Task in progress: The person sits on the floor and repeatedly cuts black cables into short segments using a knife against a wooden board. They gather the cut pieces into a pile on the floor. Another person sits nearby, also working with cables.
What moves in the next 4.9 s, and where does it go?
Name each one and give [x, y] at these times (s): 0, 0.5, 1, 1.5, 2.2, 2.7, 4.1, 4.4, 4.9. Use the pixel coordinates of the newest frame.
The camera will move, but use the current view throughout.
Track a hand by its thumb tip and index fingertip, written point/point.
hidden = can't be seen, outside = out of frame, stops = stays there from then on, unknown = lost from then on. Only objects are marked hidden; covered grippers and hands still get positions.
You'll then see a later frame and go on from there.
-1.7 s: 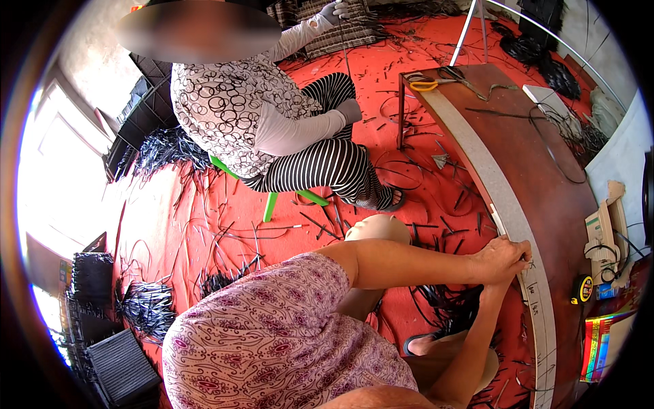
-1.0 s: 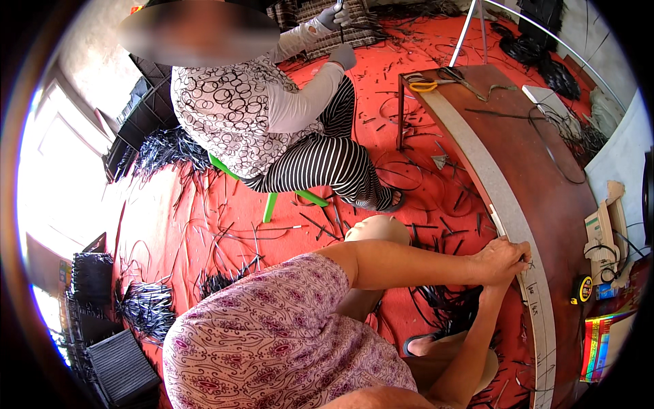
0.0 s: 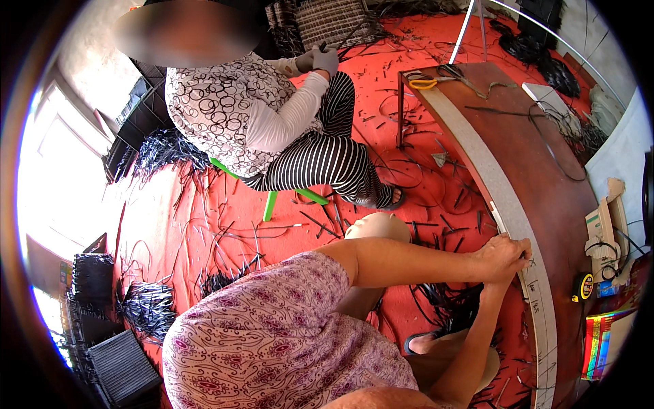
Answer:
thick bundle of black strips: [460, 302] [465, 296] [470, 297] [466, 296] [468, 293] [474, 301] [489, 302] [489, 297] [485, 298]
thin bunch of black strips: hidden hidden hidden hidden [364, 150] [382, 255] [463, 168] stops
left hand: [523, 263]/[523, 255] [526, 253]/[526, 243] [506, 232]/[514, 185] [272, 199]/[287, 204] [341, 144]/[376, 124] [388, 246]/[395, 243] [506, 230]/[506, 226] [503, 235]/[502, 230] [502, 240]/[501, 235]
right hand: [502, 246]/[501, 253] [504, 240]/[503, 247] [508, 239]/[504, 243] [500, 237]/[496, 243] [503, 242]/[503, 250] [509, 245]/[504, 251] [542, 266]/[536, 266] [542, 260]/[536, 260] [538, 259]/[531, 258]

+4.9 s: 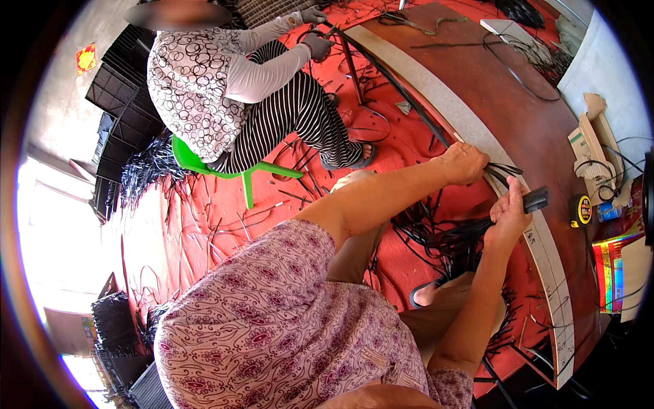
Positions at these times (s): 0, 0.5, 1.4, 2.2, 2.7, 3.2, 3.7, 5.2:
thick bundle of black strips: [470, 231] [465, 226] [455, 213] [470, 196] [500, 214] [487, 222] [478, 229] [481, 216]
thin bunch of black strips: [413, 102] [421, 114] [414, 151] hidden hidden hidden hidden hidden
thin bunch of black strips: hidden hidden hidden [378, 33] [417, 94] [419, 107] [414, 111] hidden
left hand: [478, 170]/[476, 166] [488, 159]/[477, 156] [478, 183]/[475, 173] [384, 39]/[372, 22] [470, 147]/[467, 144] [483, 176]/[481, 173] [483, 187]/[481, 185] [490, 186]/[502, 145]
right hand: [518, 179]/[511, 180] [503, 182]/[504, 185] [485, 157]/[487, 154] [508, 158]/[502, 178] [562, 186]/[552, 179] [541, 180]/[537, 184] [541, 190]/[529, 188] [537, 180]/[527, 188]

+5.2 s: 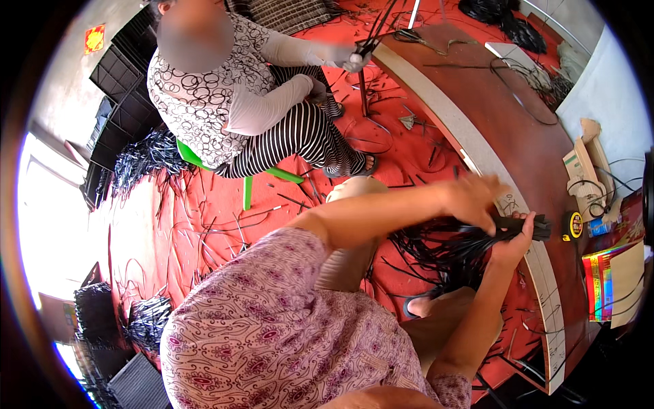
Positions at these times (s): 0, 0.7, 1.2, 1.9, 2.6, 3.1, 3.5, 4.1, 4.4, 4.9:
thick bundle of black strips: [476, 239] [469, 233] [492, 248] [485, 255] [478, 257] [485, 262] [475, 254] [475, 244] [479, 240] [493, 254]
thin bunch of black strips: [376, 31] [383, 27] [422, 126] [427, 127] [423, 134] [473, 227] [502, 195] hidden hidden hidden
thin bunch of black strips: hidden hidden hidden hidden hidden hidden [368, 41] [368, 41] [379, 31] [443, 109]
left hand: [488, 215]/[503, 177] [383, 56]/[377, 62] [484, 188]/[473, 181] [485, 215]/[479, 210] [485, 220]/[478, 214] [514, 194]/[513, 212] [510, 203]/[510, 214] [365, 79]/[338, 40] [379, 52]/[369, 54] [463, 131]/[451, 131]
right hand: [532, 210]/[522, 216] [528, 208]/[517, 213] [550, 226]/[540, 236] [549, 235]/[536, 238] [542, 235]/[529, 240] [518, 218]/[517, 222] [483, 214]/[489, 213] [505, 198]/[501, 206] [507, 200]/[504, 205] [550, 223]/[539, 240]

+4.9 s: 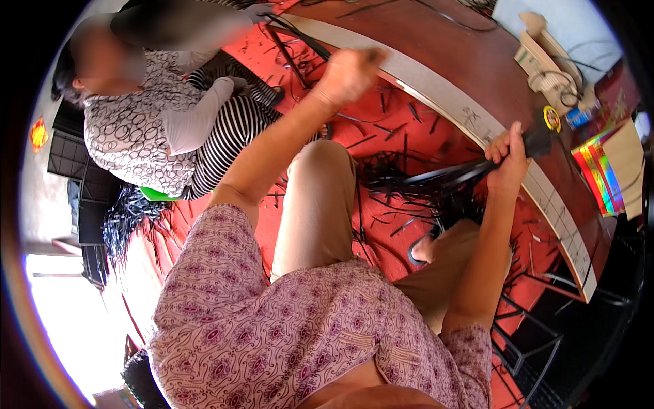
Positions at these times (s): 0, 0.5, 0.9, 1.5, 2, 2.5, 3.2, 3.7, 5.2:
thick bundle of black strips: [464, 174] [466, 177] [460, 188] [459, 195] [457, 195] [455, 197] [460, 196] [447, 189] [452, 173]
thin bunch of black strips: [311, 43] [361, 90] [359, 92] [350, 96] [348, 97] [344, 97] [364, 149] [455, 112] hidden
left hand: [383, 60]/[373, 66] [449, 145]/[445, 141] [453, 150]/[448, 146] [453, 154]/[448, 150] [455, 153]/[447, 147] [454, 152]/[447, 147] [476, 151]/[466, 150] [464, 128]/[459, 130] [387, 96]/[382, 94]
right hand: [516, 122]/[511, 144] [522, 126]/[514, 149] [518, 136]/[509, 157] [514, 146]/[505, 167] [512, 146]/[503, 167] [510, 146]/[501, 169] [495, 147]/[497, 146] [443, 145]/[454, 141] [502, 124]/[493, 134]

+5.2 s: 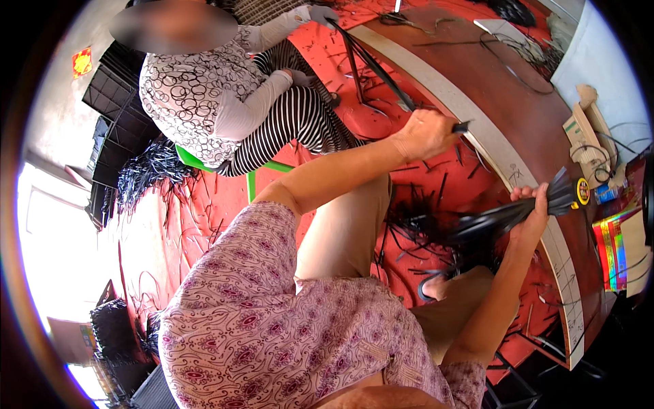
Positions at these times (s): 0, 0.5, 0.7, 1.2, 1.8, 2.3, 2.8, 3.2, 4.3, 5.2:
thick bundle of black strips: [495, 219] [500, 235] [498, 238] [493, 237] [491, 234] [491, 228] [474, 211] [475, 201] [503, 228] [497, 240]
thin bunch of black strips: [384, 76] [423, 115] [424, 109] [418, 108] [415, 105] [488, 201] [486, 151] hidden hidden hidden
thin bunch of black strips: hidden hidden hidden hidden hidden hidden [357, 19] [357, 19] [428, 111] [432, 111]
left hand: [458, 134]/[452, 130] [486, 189]/[477, 183] [489, 193]/[484, 190] [480, 205]/[480, 198] [497, 195]/[489, 192] [515, 168]/[516, 187] [499, 159]/[508, 170] [375, 71]/[344, 47] [486, 174]/[472, 170] [500, 210]/[493, 207]
right hand: [547, 184]/[537, 191] [554, 206]/[544, 215] [555, 210]/[547, 215] [543, 205]/[538, 203] [540, 197]/[533, 197] [504, 182]/[508, 182] [479, 172]/[484, 168] [519, 165]/[512, 178] [559, 193]/[555, 203] [544, 213]/[545, 207]

